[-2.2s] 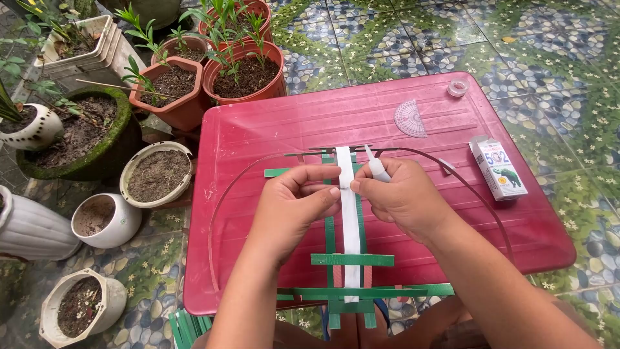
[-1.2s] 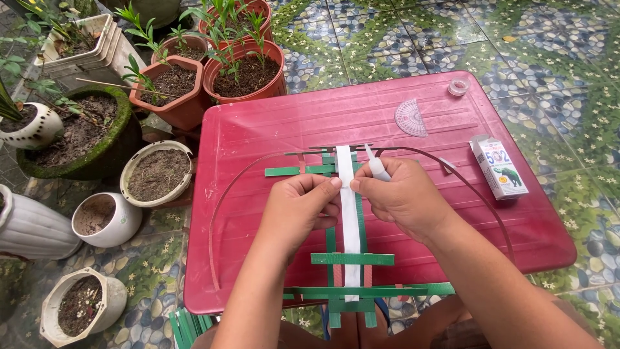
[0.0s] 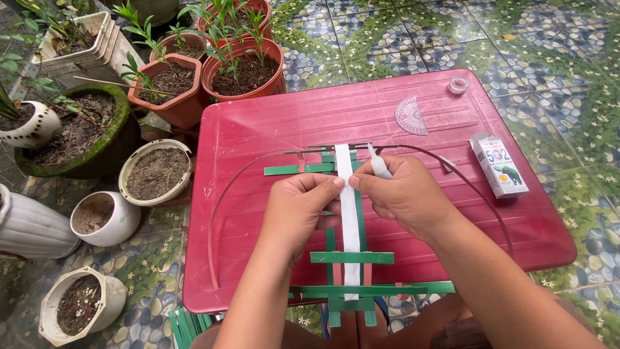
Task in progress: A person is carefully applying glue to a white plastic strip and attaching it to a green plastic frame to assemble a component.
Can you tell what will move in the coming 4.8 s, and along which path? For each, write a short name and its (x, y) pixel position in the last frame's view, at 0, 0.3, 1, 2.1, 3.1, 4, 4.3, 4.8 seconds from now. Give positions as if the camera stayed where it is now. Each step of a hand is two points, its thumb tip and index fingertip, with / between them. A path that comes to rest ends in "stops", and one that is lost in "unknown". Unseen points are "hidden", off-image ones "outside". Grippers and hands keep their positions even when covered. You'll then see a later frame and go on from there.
small white glue bottle: (379, 166) (380, 166) (376, 164) (377, 168) (410, 149) (395, 156) (391, 156) (402, 149)
right hand: (354, 182)/(353, 180) (353, 181)/(353, 179) (359, 179)/(357, 180) (353, 182)/(353, 181) (405, 161)/(401, 150) (406, 151)/(394, 143) (406, 153)/(386, 143) (420, 132)/(391, 141)

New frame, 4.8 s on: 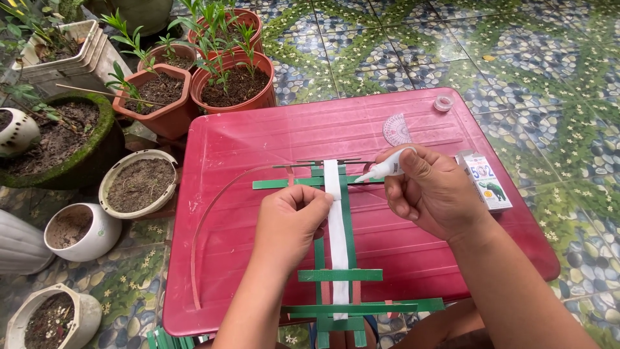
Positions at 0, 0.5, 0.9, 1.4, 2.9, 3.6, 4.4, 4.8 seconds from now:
small white glue bottle: (390, 166) (393, 166) (379, 175) stops
right hand: (408, 150)/(379, 158) (407, 155)/(382, 156) (388, 165)/(370, 167) (384, 167)/(370, 169) stops

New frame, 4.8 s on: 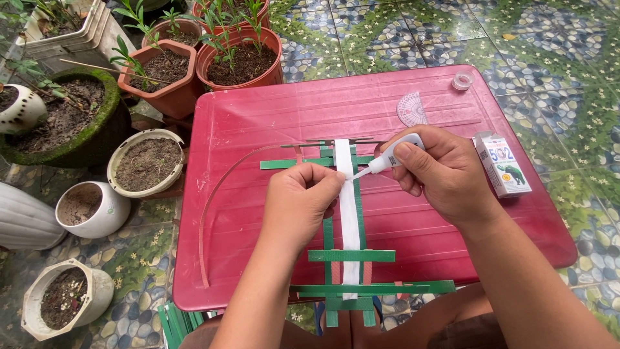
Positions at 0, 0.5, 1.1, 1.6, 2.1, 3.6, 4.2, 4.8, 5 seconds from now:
small white glue bottle: (391, 156) (390, 157) (392, 155) (390, 156) (391, 155) (391, 155) (397, 150) stops
right hand: (400, 146)/(384, 147) (399, 146)/(384, 148) (402, 144)/(385, 147) (398, 147)/(384, 149) (399, 145)/(384, 147) (397, 146)/(383, 148) (406, 139)/(390, 142) (416, 140)/(401, 133) (408, 144)/(398, 136)

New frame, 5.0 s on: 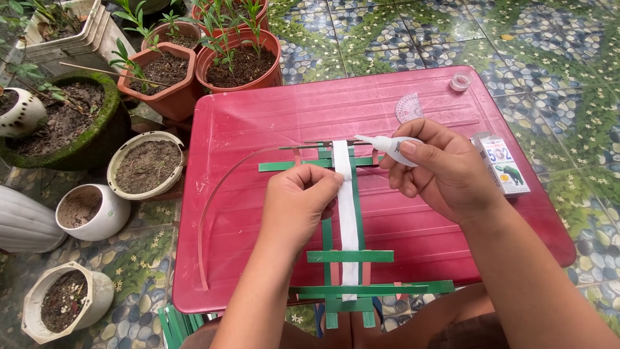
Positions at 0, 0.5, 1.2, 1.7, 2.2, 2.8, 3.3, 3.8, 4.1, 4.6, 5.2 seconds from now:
small white glue bottle: (396, 147) (397, 151) (391, 155) (391, 156) (389, 162) (389, 162) (389, 158) (390, 158) (410, 146) (465, 102) (454, 121)
right hand: (407, 146)/(397, 138) (405, 149)/(392, 141) (400, 148)/(385, 146) (399, 149)/(384, 148) (394, 155)/(381, 154) (394, 155)/(381, 153) (395, 152)/(381, 150) (395, 151)/(380, 149) (423, 145)/(415, 137) (461, 116)/(449, 97) (441, 131)/(451, 126)

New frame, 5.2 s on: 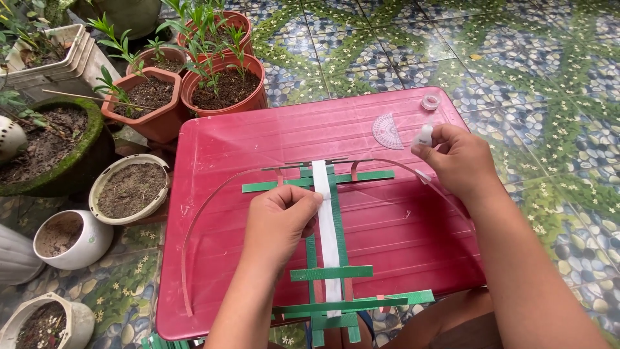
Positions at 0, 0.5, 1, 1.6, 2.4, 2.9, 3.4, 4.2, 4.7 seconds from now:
right hand: (414, 148)/(422, 143) (414, 155)/(426, 152) (415, 155)/(429, 151) (453, 137)/(458, 116) (353, 203)/(329, 198) (355, 201)/(335, 201) (350, 191)/(335, 194) (344, 190)/(332, 194) (342, 191)/(332, 195)

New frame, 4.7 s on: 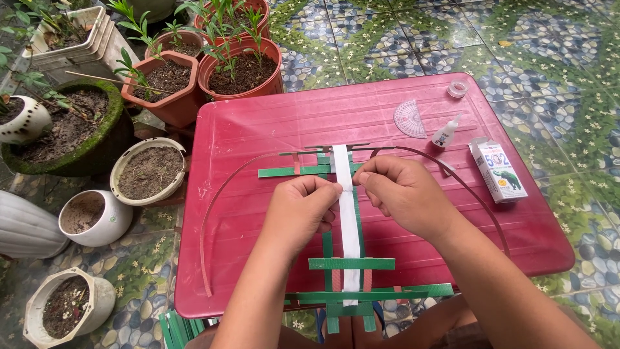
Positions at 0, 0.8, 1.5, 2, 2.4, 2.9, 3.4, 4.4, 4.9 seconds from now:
small white glue bottle: (445, 134) (445, 134) (445, 134) (445, 134) (445, 134) (445, 134) (445, 134) (461, 123) (390, 152)
left hand: (339, 190)/(339, 199) (336, 188)/(337, 201) (332, 187)/(334, 198) (330, 187)/(334, 196) stops
right hand: (364, 178)/(353, 182) (364, 177)/(354, 183) (372, 171)/(362, 176) (373, 170)/(361, 176) (372, 171)/(361, 175) (424, 139)/(409, 139) (476, 127)/(477, 116) (452, 132)/(467, 131) (384, 169)/(382, 149)

